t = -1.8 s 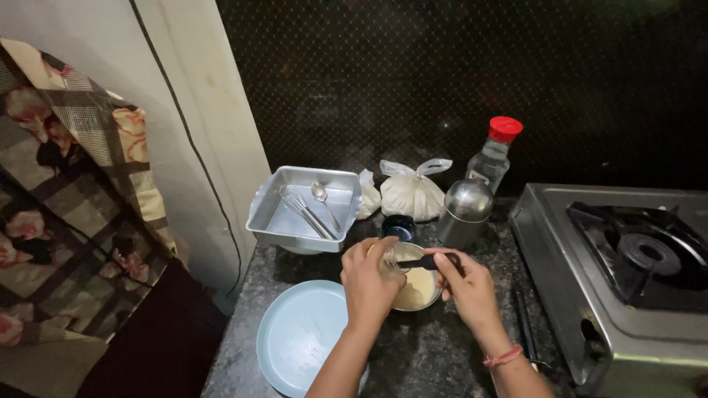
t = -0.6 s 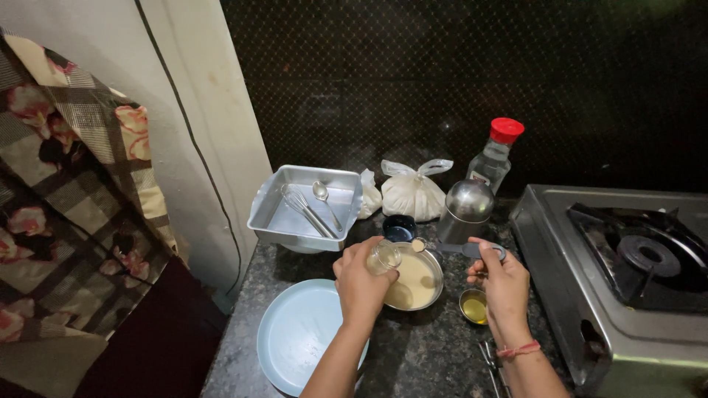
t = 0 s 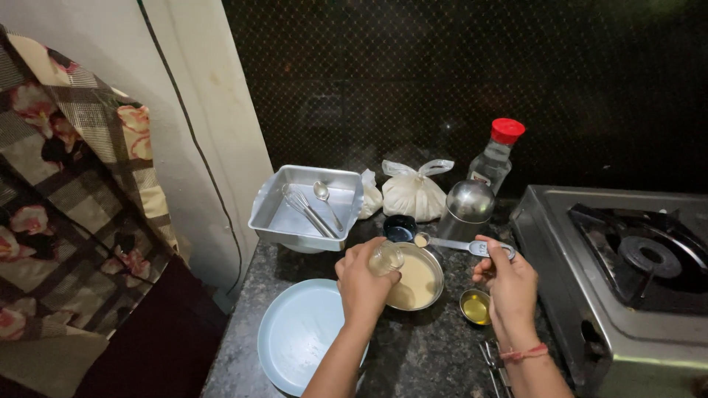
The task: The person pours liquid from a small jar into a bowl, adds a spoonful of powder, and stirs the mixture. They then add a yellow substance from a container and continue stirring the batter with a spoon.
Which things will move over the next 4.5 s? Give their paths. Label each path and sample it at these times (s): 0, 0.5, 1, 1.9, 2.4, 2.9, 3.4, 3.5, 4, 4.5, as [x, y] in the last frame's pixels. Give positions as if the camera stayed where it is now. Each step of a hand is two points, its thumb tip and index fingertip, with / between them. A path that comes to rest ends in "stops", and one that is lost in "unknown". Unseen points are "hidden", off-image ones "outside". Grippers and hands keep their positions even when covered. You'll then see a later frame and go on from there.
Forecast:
black measuring spoon: [462, 245] [441, 250] [456, 243] [429, 262] [441, 264] [437, 271] [431, 276] [435, 272] [459, 269] [438, 279]
left hand: [398, 278]/[383, 241] [404, 278]/[386, 239] [395, 276]/[376, 240] [401, 285]/[392, 246] [394, 276]/[373, 241] [399, 277]/[378, 240] [408, 280]/[392, 241] [408, 280]/[392, 240] [413, 276]/[393, 239] [414, 274]/[392, 238]
right hand: [494, 243]/[479, 238] [464, 248]/[452, 240] [483, 250]/[474, 238] [455, 256]/[443, 252] [449, 278]/[444, 259] [443, 294]/[436, 268] [437, 282]/[434, 266] [441, 278]/[441, 262] [465, 273]/[465, 255] [445, 300]/[441, 272]

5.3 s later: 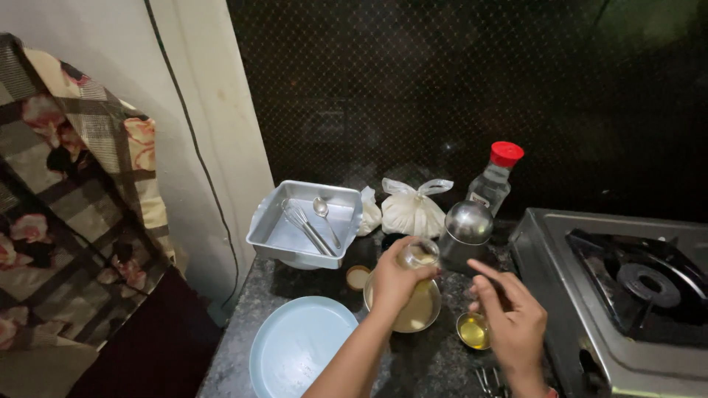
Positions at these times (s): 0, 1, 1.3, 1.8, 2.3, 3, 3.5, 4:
small glass jar of powder: [419, 258] [455, 260] [461, 263] [464, 271] [444, 275] stops
black measuring spoon: [473, 276] [514, 257] [514, 262] [509, 270] [502, 275] [419, 299] [455, 269] [413, 237]
orange jar lid: [357, 277] [357, 277] [357, 277] [357, 277] [357, 277] [355, 278] [356, 278] [361, 260]
left hand: [435, 272]/[416, 240] [475, 269]/[455, 236] [479, 280]/[464, 246] [480, 291]/[465, 257] [452, 279]/[436, 255] [361, 283]/[359, 269] [355, 283]/[354, 264] [360, 265]/[356, 248]
right hand: [478, 280]/[475, 261] [523, 249]/[518, 242] [522, 255]/[521, 248] [520, 269]/[519, 260] [522, 293]/[526, 287] [442, 316]/[437, 304] [482, 288]/[479, 275] [431, 244]/[425, 235]

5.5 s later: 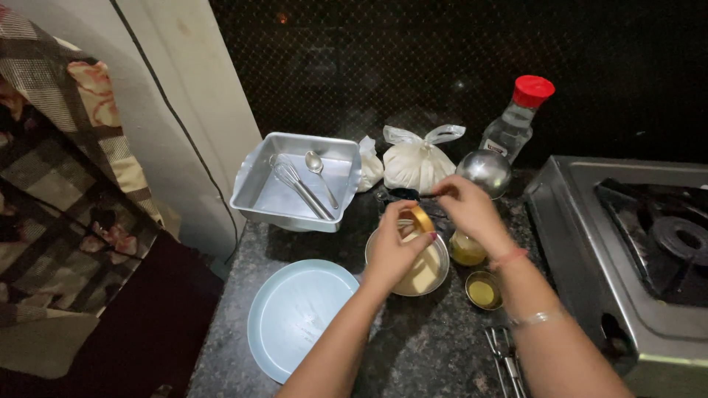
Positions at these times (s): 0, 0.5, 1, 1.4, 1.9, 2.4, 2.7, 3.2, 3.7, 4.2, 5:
small glass jar of powder: [466, 249] [481, 237] [477, 240] [476, 241] [477, 238] [485, 243] [477, 243] [470, 235] stops
orange jar lid: [421, 219] [495, 221] [481, 229] [480, 220] [484, 224] [496, 232] [488, 230] stops
steel spoon: [321, 177] [321, 177] [321, 177] [321, 177] [321, 177] [321, 177] [321, 177] [321, 177] [321, 177] [322, 170] [444, 236]
left hand: [433, 235]/[413, 203] [491, 244]/[459, 195] [486, 247]/[458, 195] [480, 249]/[467, 199] [482, 253]/[473, 218] [481, 246]/[479, 222] [478, 255]/[472, 221] [418, 259]/[418, 245] [372, 247]/[376, 242] [369, 254]/[372, 248] [369, 245]/[369, 235]
right hand: [441, 198]/[437, 188] [488, 235]/[496, 202] [484, 247]/[473, 211] [465, 223]/[496, 224] [473, 233]/[497, 218] [487, 237]/[525, 242] [477, 237]/[506, 235] [439, 216]/[456, 208] [338, 181]/[341, 172] [336, 175]/[337, 181] [462, 239]/[455, 239]

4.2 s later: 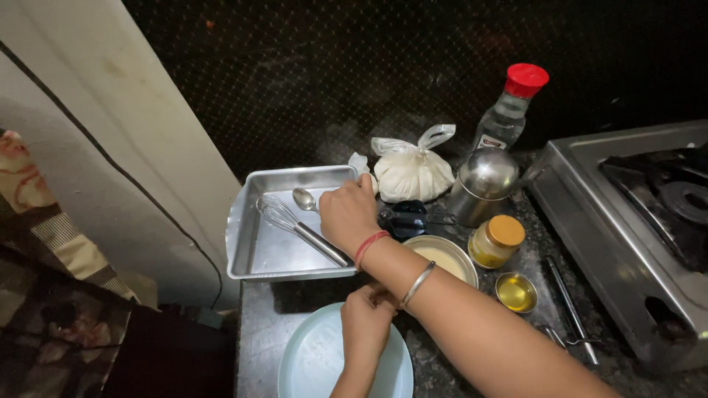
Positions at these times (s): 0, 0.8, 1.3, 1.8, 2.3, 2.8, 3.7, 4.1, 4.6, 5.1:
steel spoon: [314, 209] [473, 257] [463, 273] [473, 276] [456, 292] [472, 274] [475, 286] [447, 282] [454, 277] [461, 274]
left hand: [394, 296]/[393, 286] [391, 284]/[385, 271] stops
right hand: [331, 211]/[333, 217] [494, 256]/[483, 255] [484, 264]/[468, 268] [487, 269]/[479, 269] [467, 283]/[459, 284] [486, 268]/[479, 267] [489, 275]/[481, 275] [461, 278]/[453, 274] [468, 274]/[463, 269] [472, 274]/[470, 272]

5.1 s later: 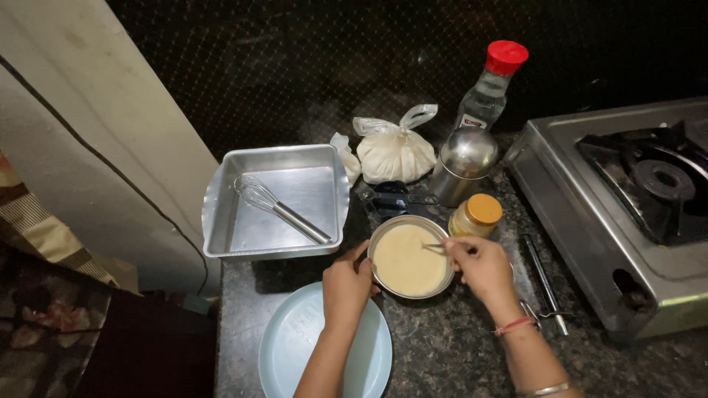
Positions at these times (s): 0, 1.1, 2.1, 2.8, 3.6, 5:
steel spoon: [438, 245] [428, 246] [438, 259] [428, 255] [425, 244] [451, 254]
right hand: [448, 244]/[447, 244] [443, 243]/[437, 240] [453, 247]/[450, 246] [447, 248]/[439, 245] [448, 245]/[442, 239] [469, 240]/[467, 239]

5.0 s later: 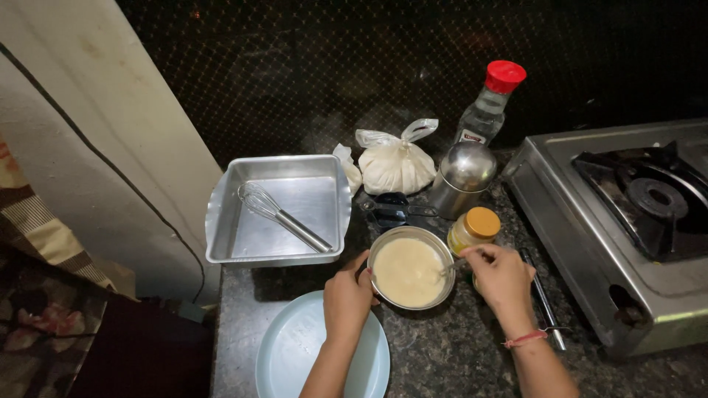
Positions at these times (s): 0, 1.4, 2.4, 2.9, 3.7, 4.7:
steel spoon: [451, 266] [431, 256] [446, 253] [431, 270] [447, 254] [436, 278]
right hand: [469, 253]/[467, 252] [456, 256]/[450, 249] [461, 252]/[459, 247] [459, 257]/[452, 255] [465, 249]/[461, 243] [459, 265]/[451, 264]

